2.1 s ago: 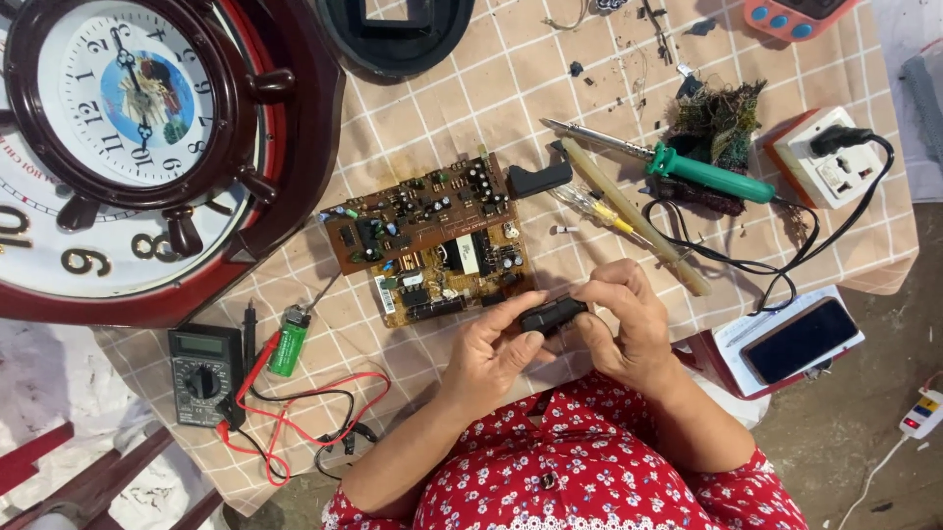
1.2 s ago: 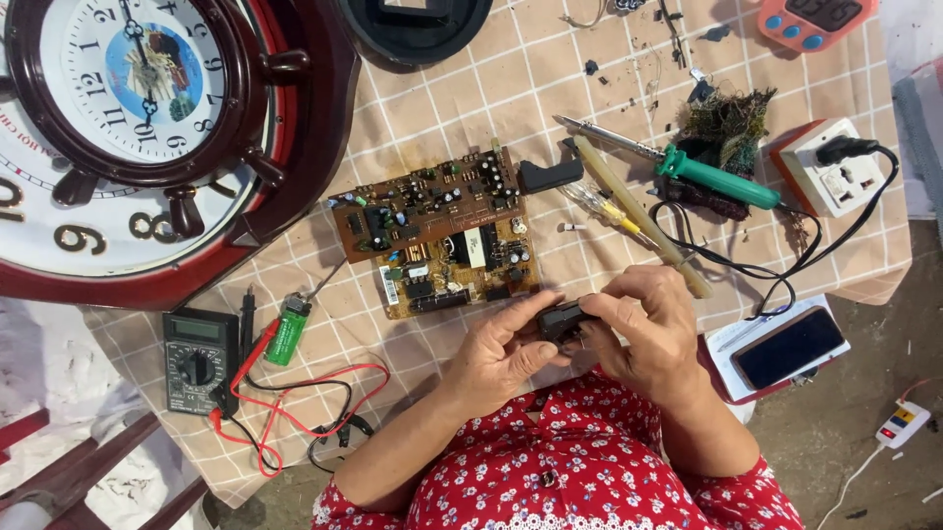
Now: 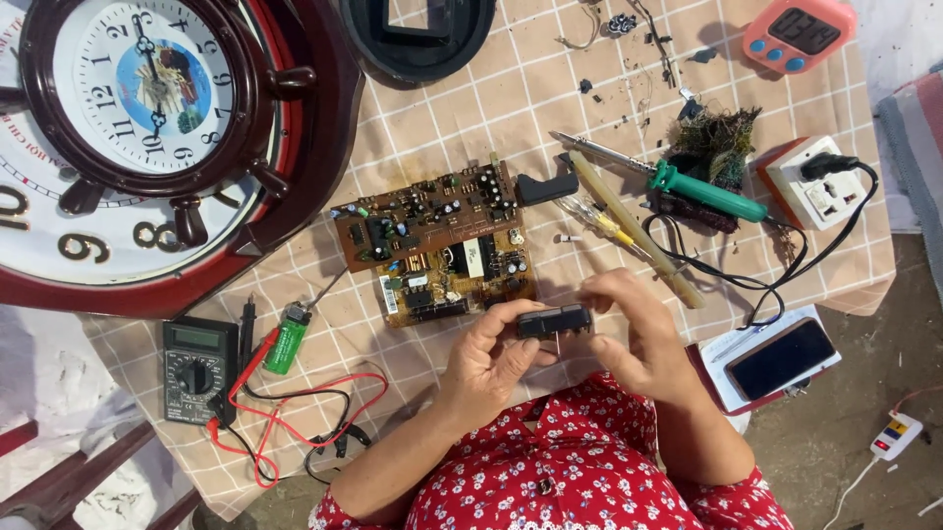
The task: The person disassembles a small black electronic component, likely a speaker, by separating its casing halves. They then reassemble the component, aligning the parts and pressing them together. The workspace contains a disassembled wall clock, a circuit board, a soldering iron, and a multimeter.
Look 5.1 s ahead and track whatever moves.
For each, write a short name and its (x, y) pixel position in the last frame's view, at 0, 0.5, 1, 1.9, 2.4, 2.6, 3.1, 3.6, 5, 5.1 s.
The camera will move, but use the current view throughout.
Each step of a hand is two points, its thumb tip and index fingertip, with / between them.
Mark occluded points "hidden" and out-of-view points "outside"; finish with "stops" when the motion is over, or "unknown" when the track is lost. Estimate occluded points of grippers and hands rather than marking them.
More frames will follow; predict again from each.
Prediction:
small black component housing: (553, 321) (557, 323) (571, 322) (564, 341) (555, 319) (559, 320) (553, 311) (547, 305) stops
left hand: (537, 345)/(541, 311) (548, 338)/(549, 309) (558, 343)/(550, 309) (560, 353)/(552, 321) (549, 340)/(549, 308) (547, 341)/(550, 305) (545, 334)/(546, 299) (529, 319)/(530, 294) (549, 332)/(534, 302) (541, 329)/(532, 298)
right hand: (594, 339)/(582, 292) (561, 338)/(550, 309) (573, 340)/(570, 300) (575, 352)/(557, 320) (580, 317)/(558, 302) (581, 320)/(560, 310) (584, 315)/(565, 271) (578, 313)/(577, 271) (553, 324)/(558, 319) (554, 334)/(563, 312)

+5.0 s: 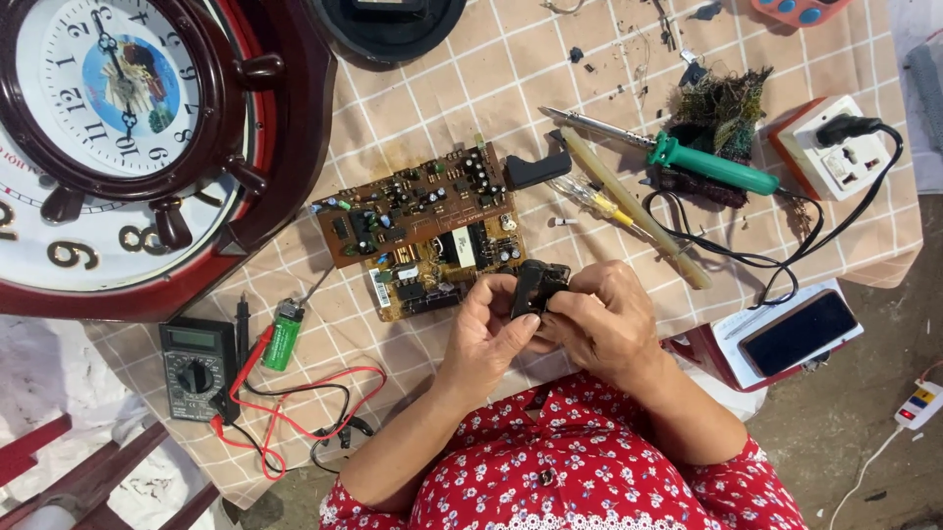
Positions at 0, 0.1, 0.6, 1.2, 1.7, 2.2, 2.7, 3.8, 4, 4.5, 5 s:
small black component housing: (538, 289) (539, 290) (501, 278) (452, 291) (500, 319) (494, 317) (500, 311) (533, 310) (537, 327) (533, 336) (513, 301)
left hand: (543, 323)/(528, 292) (535, 321)/(526, 288) (500, 306)/(492, 278) (450, 314)/(460, 281) (509, 345)/(512, 303) (513, 357)/(503, 304) (517, 333)/(516, 301) (549, 325)/(533, 286) (555, 338)/(539, 298) (532, 347)/(530, 297) (508, 323)/(532, 273)
right hand: (546, 315)/(552, 309) (547, 326)/(557, 302) (567, 312)/(578, 276) (529, 291)/(531, 264) (525, 319)/(520, 311) (520, 321)/(510, 289) (519, 318)/(507, 269) (564, 318)/(540, 290) (577, 337)/(540, 300) (569, 366)/(519, 315) (543, 307)/(516, 266)

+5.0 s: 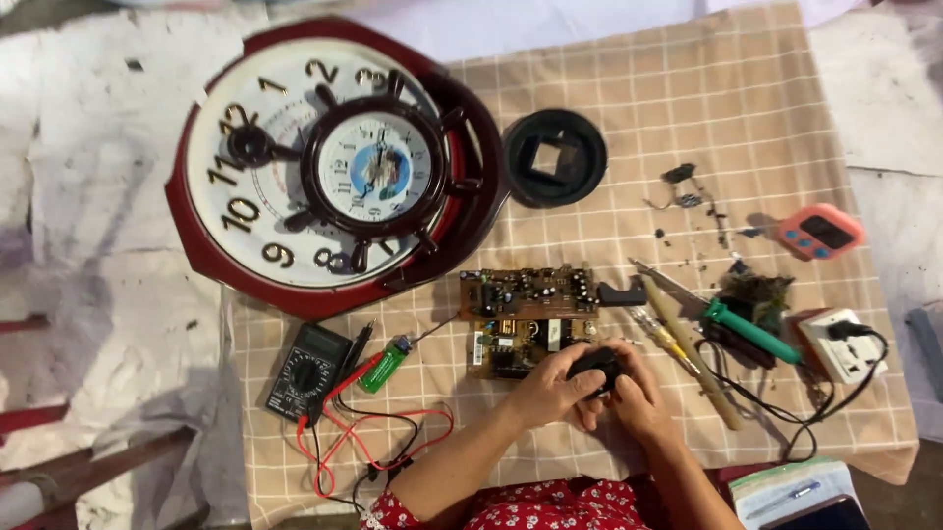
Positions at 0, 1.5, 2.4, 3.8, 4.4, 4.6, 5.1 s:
small black component housing: (595, 370) (595, 362) (597, 370) (580, 370) (585, 399) (591, 394) (602, 397)
black notched plastic cover: (622, 296) (622, 296) (622, 296) (627, 382) (599, 408) (601, 402) (612, 405)
left hand: (599, 377)/(610, 355) (603, 377)/(612, 351) (582, 363)/(599, 360) (572, 391)/(583, 351) (571, 396)/(595, 385) (585, 415)/(603, 384) (605, 434)/(608, 383)
right hand: (620, 378)/(597, 349) (606, 378)/(595, 339) (641, 374)/(625, 343) (623, 413)/(632, 392) (633, 397)/(612, 387) (633, 395)/(615, 385) (639, 417)/(637, 395)

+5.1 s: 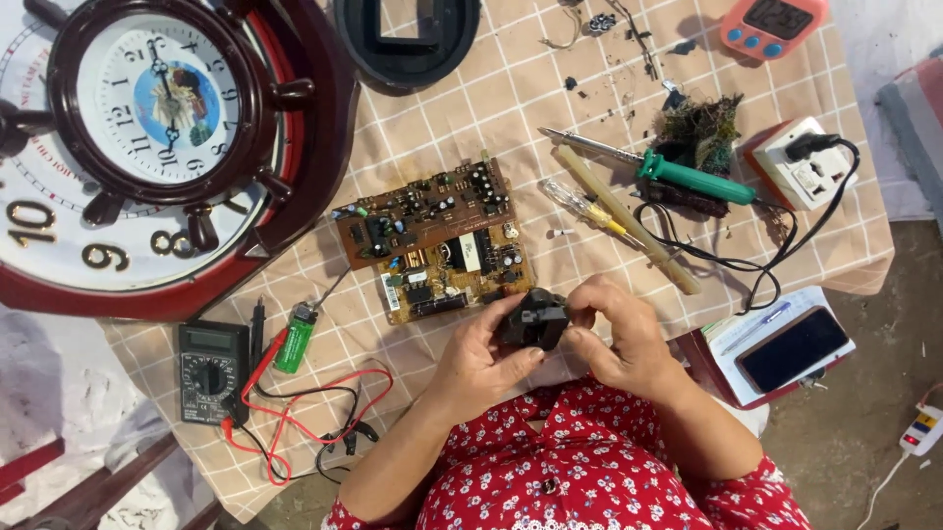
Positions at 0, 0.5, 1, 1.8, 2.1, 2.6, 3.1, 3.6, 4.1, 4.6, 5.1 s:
small black component housing: (530, 319) (532, 310) (536, 312) (544, 334) (546, 333) (552, 334) (545, 320) (538, 306) stops
black notched plastic cover: (550, 319) (555, 328) (555, 319) (564, 331) (566, 331) (571, 329) (564, 333) (569, 324) (564, 315) (558, 316) (552, 315)
left hand: (539, 359)/(534, 301) (535, 340)/(535, 295) (547, 371)/(534, 302) (553, 366)/(544, 316) (514, 344)/(531, 310) (524, 353)/(532, 315) (530, 335)/(547, 299) (518, 319)/(530, 285) (518, 322)/(528, 289) (519, 318)/(533, 287) (550, 345)/(536, 295)
right hand: (573, 332)/(568, 306) (568, 333)/(567, 316) (581, 316)/(576, 304) (584, 344)/(580, 329) (584, 349)/(585, 338) (591, 336)/(597, 333) (588, 320)/(583, 292) (582, 325)/(575, 294) (574, 316)/(565, 284) (575, 302)/(564, 280) (568, 299)/(565, 281)

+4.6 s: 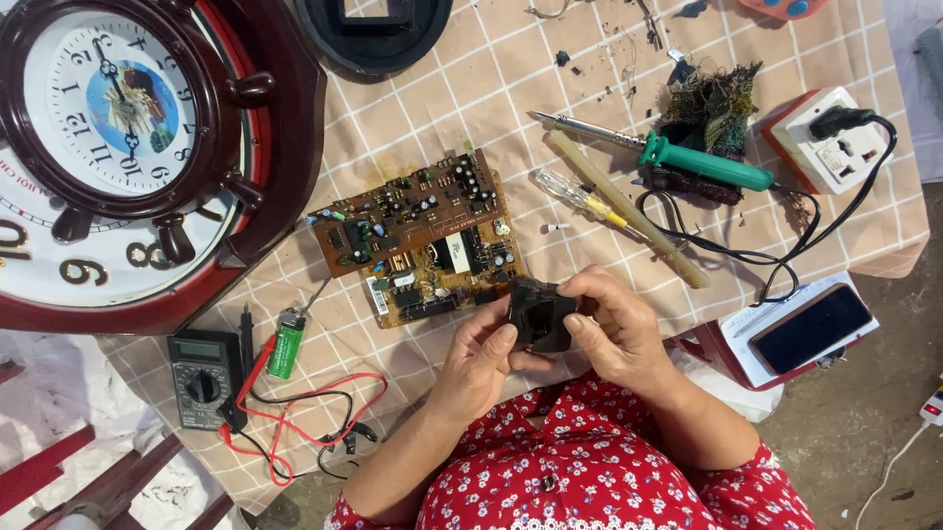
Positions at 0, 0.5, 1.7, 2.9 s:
small black component housing: (536, 312) (531, 314) (543, 318) (547, 339)
black notched plastic cover: (553, 322) (547, 320) (549, 325) (552, 349)
left hand: (510, 327)/(525, 291) (544, 355)/(529, 298) (510, 330)/(527, 271) (528, 343)/(541, 300)
right hand: (568, 312)/(556, 288) (562, 306)/(559, 287) (575, 345)/(575, 318) (579, 359)/(562, 332)

